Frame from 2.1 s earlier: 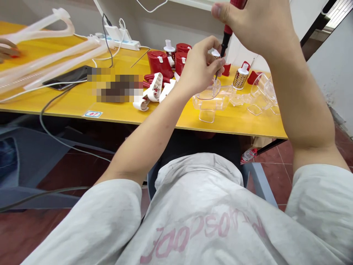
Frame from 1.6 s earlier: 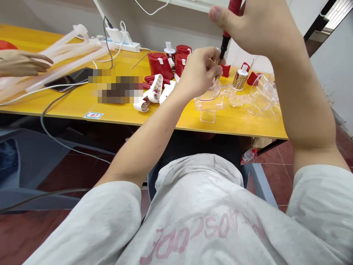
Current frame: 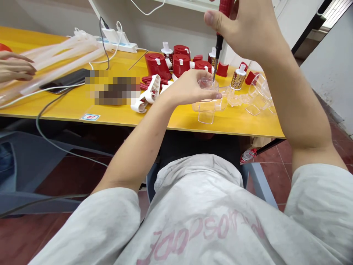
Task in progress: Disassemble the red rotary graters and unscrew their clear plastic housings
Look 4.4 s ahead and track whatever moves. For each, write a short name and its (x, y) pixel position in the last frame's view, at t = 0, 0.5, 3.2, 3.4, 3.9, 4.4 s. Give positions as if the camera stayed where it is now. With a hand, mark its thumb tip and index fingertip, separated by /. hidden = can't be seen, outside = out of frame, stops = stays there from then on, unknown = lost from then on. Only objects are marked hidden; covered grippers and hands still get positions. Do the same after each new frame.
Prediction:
red and black screwdriver: (220, 41) (219, 42) (228, 18) (223, 39) (208, 49) (199, 53)
left hand: (222, 97)/(216, 86) (219, 98)/(216, 82) (211, 102)/(202, 72) (213, 102)/(201, 75) (216, 102)/(199, 72) (215, 104)/(202, 71)
right hand: (215, 23)/(211, 2) (216, 26)/(215, 6) outside (247, 8)/outside (213, 17)/outside (209, 20)/outside

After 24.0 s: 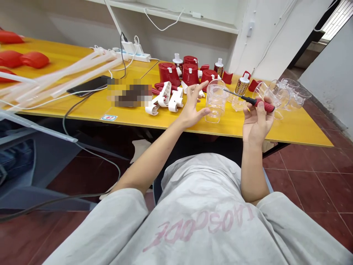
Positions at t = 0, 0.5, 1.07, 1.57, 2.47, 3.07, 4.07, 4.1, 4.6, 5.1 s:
red and black screwdriver: (251, 101) (250, 100) (256, 99) (247, 76) (236, 69) (234, 67) (238, 64) (237, 64) (239, 66) (241, 64)
left hand: (207, 112)/(207, 84) (213, 112)/(203, 83) (217, 121)/(208, 100) (216, 119)/(208, 105) (218, 119)/(213, 107) (218, 119)/(208, 117) (219, 119)/(213, 115) stops
right hand: (260, 102)/(265, 99) (257, 99)/(264, 95) (264, 96)/(270, 91) (249, 65)/(266, 35) (233, 60)/(229, 35) (231, 56)/(232, 32) (232, 53)/(231, 27) (232, 52)/(231, 29) (235, 59)/(232, 24) (239, 56)/(237, 12)

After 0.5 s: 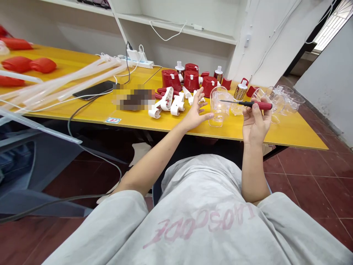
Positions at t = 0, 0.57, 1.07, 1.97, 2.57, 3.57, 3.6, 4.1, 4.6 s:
red and black screwdriver: (248, 105) (253, 104) (245, 82) (235, 77) (233, 75) (236, 72) (236, 72) (237, 74) (240, 72)
left hand: (214, 116)/(204, 88) (217, 124)/(208, 105) (216, 123)/(208, 109) (218, 122)/(214, 111) (218, 123)/(209, 120) (219, 122)/(214, 118) stops
right hand: (255, 103)/(261, 100) (260, 101)/(266, 96) (246, 73)/(260, 48) (232, 69)/(228, 48) (230, 65)/(231, 46) (231, 62)/(231, 41) (231, 62)/(230, 43) (234, 68)/(231, 38) (238, 65)/(235, 29)

